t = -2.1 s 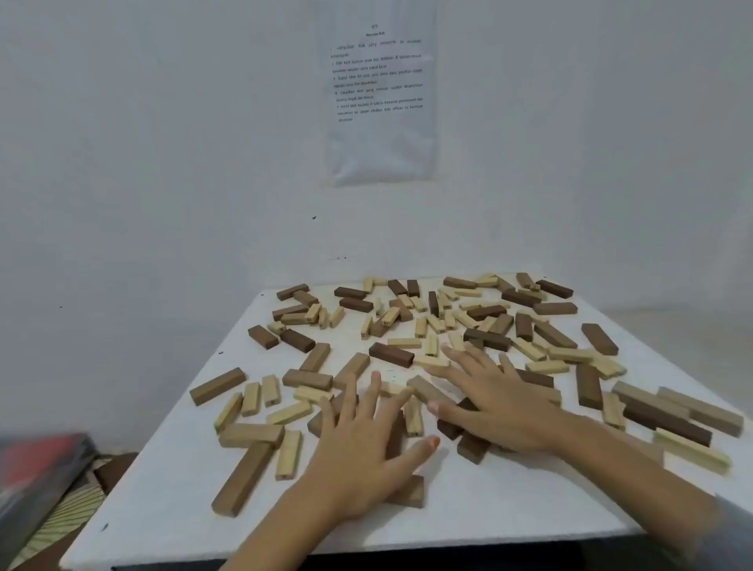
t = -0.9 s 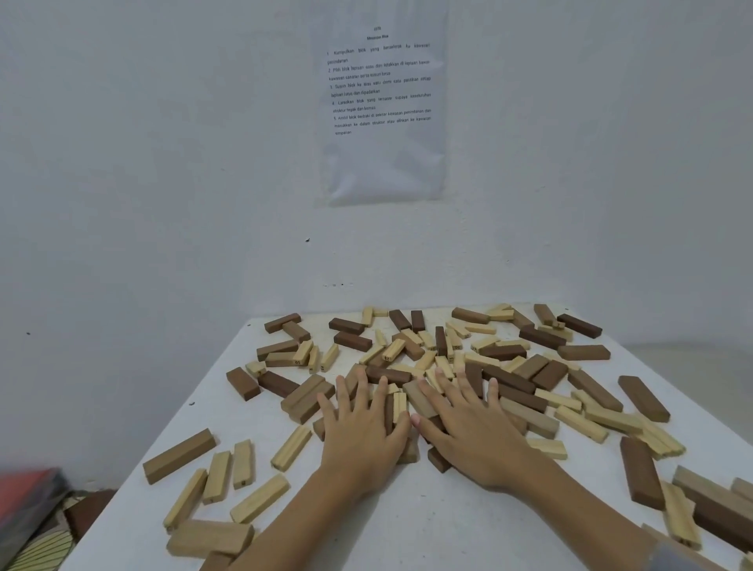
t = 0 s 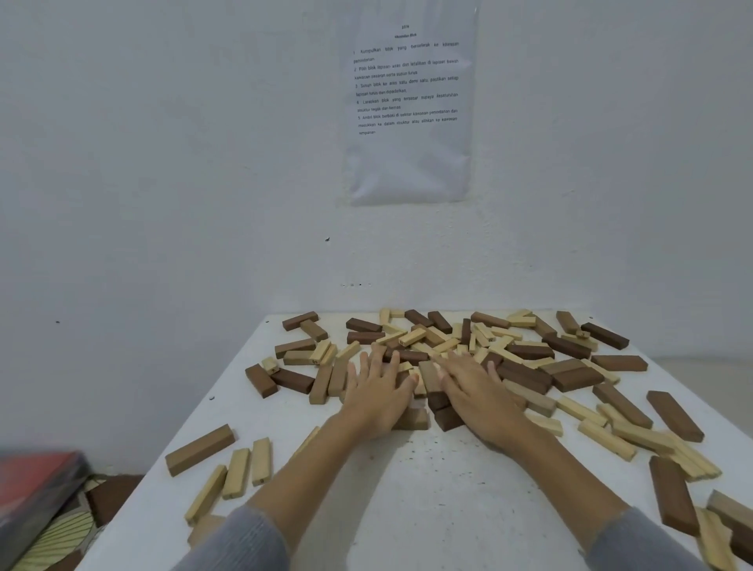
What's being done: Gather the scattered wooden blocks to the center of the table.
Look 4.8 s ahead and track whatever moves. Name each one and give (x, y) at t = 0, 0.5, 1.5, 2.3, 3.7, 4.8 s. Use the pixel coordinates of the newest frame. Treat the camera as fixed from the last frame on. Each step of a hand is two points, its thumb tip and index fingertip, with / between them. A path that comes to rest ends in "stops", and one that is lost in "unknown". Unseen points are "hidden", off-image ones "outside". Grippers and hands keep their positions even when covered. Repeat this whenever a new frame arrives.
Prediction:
bunch of mixed wooden blocks: (421, 389) (452, 387) (452, 387) (452, 387) hidden hidden
bunch of pale and brown blocks: (229, 477) (229, 477) (298, 450) (329, 398) (340, 376) (340, 376)
bunch of assorted wooden blocks: (676, 477) (676, 477) (676, 477) (676, 477) (676, 477) (628, 464)
left hand: (409, 370)/(393, 348) (276, 457)/(261, 406) (278, 437)/(287, 399) (321, 377)/(314, 342) (549, 431)/(536, 366) (688, 525)/(647, 426)
right hand: (441, 367)/(433, 348) (323, 441)/(319, 402) (285, 485)/(291, 413) (340, 407)/(333, 368) (591, 426)/(581, 380) (661, 466)/(657, 393)

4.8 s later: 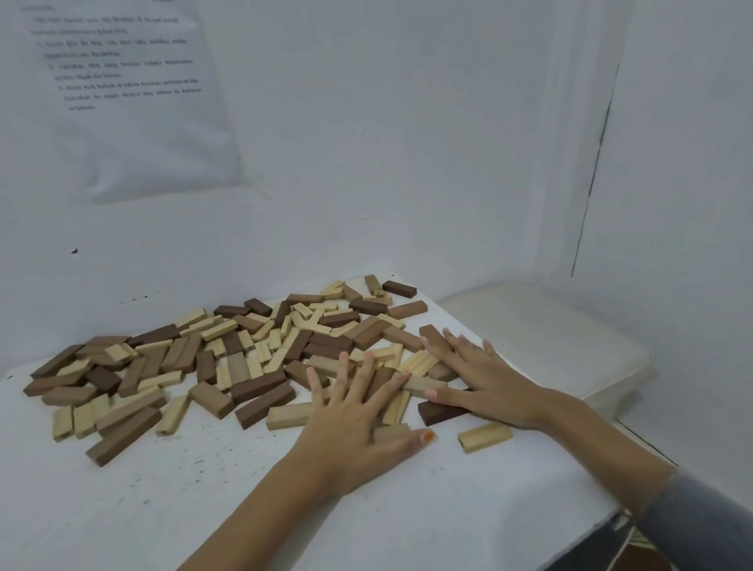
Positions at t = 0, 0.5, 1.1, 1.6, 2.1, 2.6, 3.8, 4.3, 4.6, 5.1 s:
bunch of assorted wooden blocks: (418, 394) (391, 375) (375, 381) hidden hidden hidden hidden hidden hidden hidden
handful of tan wooden blocks: hidden hidden hidden (320, 419) (316, 423) (306, 431) (240, 386) (232, 329) (251, 334) (251, 334)
handful of dark and tan blocks: hidden hidden hidden (394, 401) (389, 400) (391, 391) (345, 352) (270, 319) (267, 343) hidden
handful of mixed wooden blocks: hidden hidden hidden hidden hidden hidden hidden hidden (323, 387) (339, 379)
left hand: (428, 436)/(410, 362) (384, 405)/(381, 354) (365, 398)/(356, 346) (332, 438)/(318, 373) (331, 437)/(321, 401) (329, 453)/(308, 417) (268, 399)/(240, 371) (256, 331)/(229, 317) (232, 318)/(228, 299) (351, 406)/(339, 360)
right hand: (423, 391)/(420, 331) (394, 378)/(396, 328) (397, 350)/(387, 322) (370, 419)/(367, 362) (364, 412)/(360, 384) (372, 404)/(389, 378) (325, 354)/(362, 371) (258, 283)/(272, 315) (256, 274)/(256, 288) (365, 343)/(363, 337)

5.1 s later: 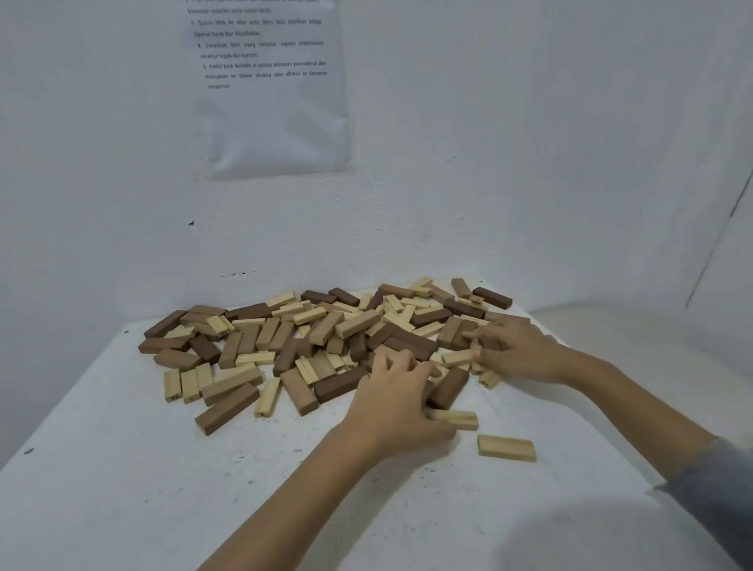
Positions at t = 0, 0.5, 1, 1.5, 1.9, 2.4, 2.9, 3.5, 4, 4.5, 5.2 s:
handful of mixed wooden blocks: (438, 389) (453, 388) (457, 389) (448, 393) (369, 326) (319, 319) hidden hidden hidden hidden hidden
handful of pale and brown blocks: (473, 353) (483, 361) (487, 368) (492, 360) (419, 316) (353, 311) hidden hidden hidden hidden hidden
pale wooden block: (453, 419) (458, 427) (467, 450) (467, 450) (467, 450) (467, 450) (467, 450) (454, 425) (435, 413) (360, 357) (301, 314)
handful of pale wooden blocks: hidden hidden (508, 433) (508, 433) (508, 433) (508, 433) (508, 433) (501, 418) (462, 376) (409, 334) (346, 321)
left hand: (454, 422)/(439, 368) (477, 398)/(434, 402) (472, 394)/(435, 378) (460, 413)/(439, 371) (377, 339)/(364, 320) (296, 292)/(302, 289) (388, 333)/(389, 300) (484, 447)/(457, 391) (460, 433)/(437, 385) (385, 370)/(367, 331) (275, 308)/(271, 282)
right hand: (467, 353)/(458, 345) (472, 395)/(459, 351) (479, 381)/(465, 363) (491, 373)/(481, 366) (414, 323)/(403, 311) (338, 301)/(328, 287) (418, 323)/(395, 316) (491, 439)/(476, 374) (454, 387)/(457, 365) (405, 345)/(405, 329) (326, 281)/(330, 272)

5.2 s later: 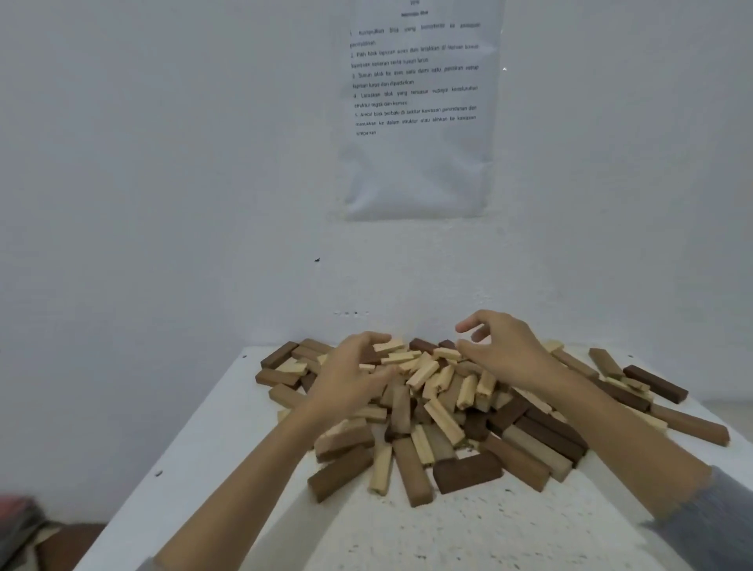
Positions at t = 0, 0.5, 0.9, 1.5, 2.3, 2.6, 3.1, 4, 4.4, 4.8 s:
handful of brown wooden blocks: (294, 360) (294, 360) (302, 361) (312, 357) (402, 340) (433, 371) (401, 373) hidden hidden hidden
handful of dark and pale blocks: (363, 354) (363, 354) (352, 355) (351, 349) (427, 311) (468, 348) (472, 380) hidden hidden hidden
pair of brown wooden blocks: (341, 459) (341, 459) (341, 459) (341, 459) (341, 459) (341, 459) (341, 459) (354, 477) (361, 485) (370, 443)
handful of pale and dark blocks: hidden hidden hidden hidden (304, 439) (304, 439) (304, 439) (308, 442) (318, 447) (324, 452)
left hand: (396, 363)/(393, 332) (317, 361)/(316, 327) (318, 378)/(325, 337) (313, 375)/(324, 336) (410, 372)/(419, 314) (439, 356)/(446, 336) (369, 342)/(391, 331) (310, 483)/(323, 405) (321, 482)/(319, 421) (328, 491)/(322, 433)
right hand: (452, 339)/(455, 328) (354, 354)/(354, 330) (343, 371)/(351, 347) (348, 369)/(347, 343) (421, 331)/(420, 306) (473, 351)/(472, 335) (475, 338)/(460, 330) (339, 502)/(318, 458) (342, 520)/(324, 466) (355, 477)/(341, 428)

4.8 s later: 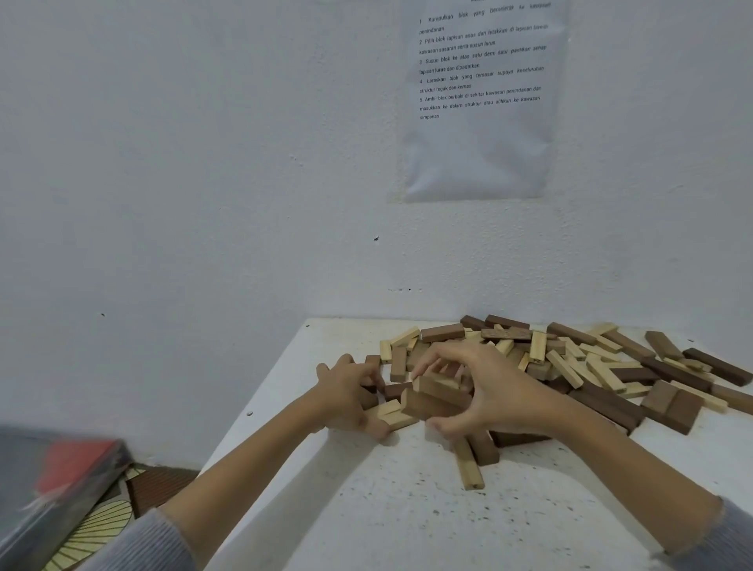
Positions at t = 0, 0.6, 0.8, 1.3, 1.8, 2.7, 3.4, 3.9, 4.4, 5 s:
pair of brown wooden blocks: (435, 398) (467, 379) (481, 368) (547, 326) (587, 380) (587, 380) (587, 380) (587, 380) hidden hidden
handful of pale and dark blocks: (388, 407) (410, 411) (417, 417) (492, 335) (523, 345) hidden hidden hidden hidden hidden
pale and brown block pair: hidden (473, 452) (473, 452) (473, 452) (473, 452) (466, 445) (468, 434) (486, 404) (513, 366) (552, 361)
small handful of wooden blocks: hidden hidden hidden hidden hidden (383, 388) (390, 365) (390, 367) (391, 355) (518, 320)
left hand: (394, 439)/(385, 392) (424, 438)/(397, 391) (427, 440)/(405, 396) (511, 361)/(479, 334) (530, 347)/(514, 323) (420, 413)/(387, 347) (411, 373)/(397, 353) (410, 375)/(394, 357) (412, 358)/(395, 350) (536, 308)/(524, 312)
right hand: (424, 423)/(411, 381) (454, 405)/(447, 365) (465, 390)/(460, 350) (526, 325)/(537, 307) (549, 323)/(557, 324) (443, 454)/(458, 423) (453, 443)/(453, 399) (470, 418)/(473, 378) (497, 380)/(506, 350) (543, 329)/(538, 323)

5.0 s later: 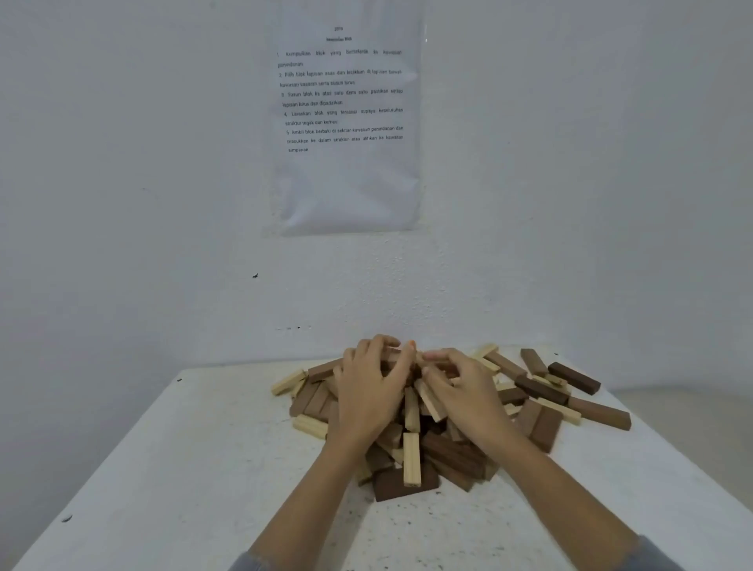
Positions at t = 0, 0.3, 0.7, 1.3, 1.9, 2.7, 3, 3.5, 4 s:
pale and brown block pair: (433, 394) (445, 420) (445, 420) hidden hidden hidden hidden hidden hidden
handful of brown and pale blocks: hidden (500, 359) (500, 359) (502, 363) (500, 364) (447, 333) (380, 339) (364, 368) hidden
handful of dark wooden blocks: (553, 378) (553, 378) (553, 378) (542, 377) (538, 378) (507, 358) (421, 347) (417, 381) hidden
left hand: (410, 344)/(404, 347) (388, 330)/(397, 332) (461, 335)/(462, 311) (502, 378)/(501, 353) (490, 373)/(501, 360) (437, 348)/(453, 331) (379, 358)/(394, 335) (341, 362)/(359, 335) (471, 383)/(486, 361)
right hand: (421, 364)/(417, 357) (440, 351)/(428, 339) (550, 339)/(542, 328) (518, 380)/(528, 349) (522, 384)/(522, 365) (489, 353)/(487, 332) (396, 348)/(399, 320) (373, 338)/(375, 323) (562, 394)/(554, 370)

